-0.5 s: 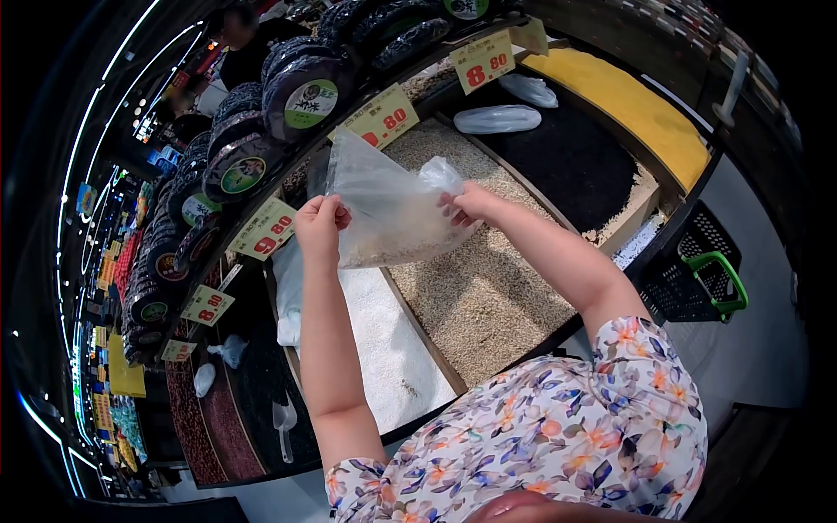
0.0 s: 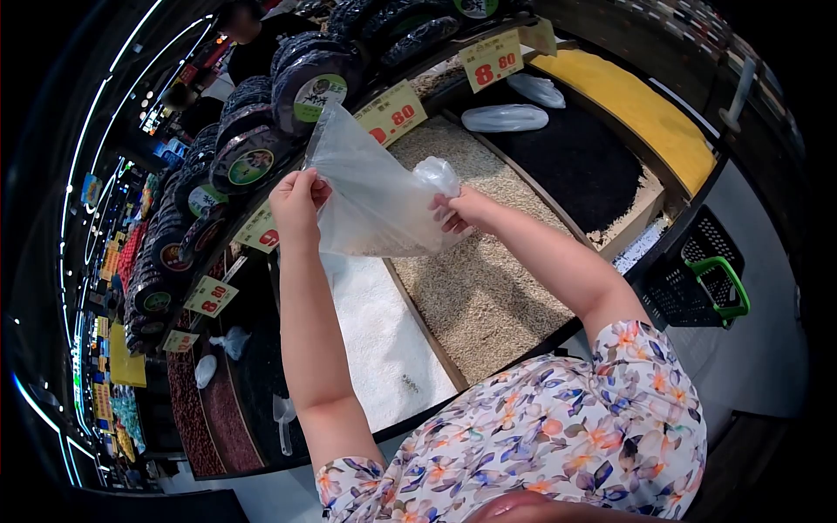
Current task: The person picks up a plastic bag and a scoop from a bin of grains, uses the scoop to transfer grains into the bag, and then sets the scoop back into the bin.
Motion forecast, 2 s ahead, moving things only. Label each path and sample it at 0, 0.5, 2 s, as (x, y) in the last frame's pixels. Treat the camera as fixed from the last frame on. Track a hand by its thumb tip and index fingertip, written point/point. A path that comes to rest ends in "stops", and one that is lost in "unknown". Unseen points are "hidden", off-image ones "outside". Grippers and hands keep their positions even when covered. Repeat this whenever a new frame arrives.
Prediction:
clear plastic bag with grains: (375, 199) (366, 198) (406, 264)
left hand: (312, 169)/(317, 179) (290, 148)/(299, 157) (394, 322)/(349, 288)
right hand: (434, 197)/(431, 209) (435, 194)/(428, 209) (421, 316)/(391, 306)

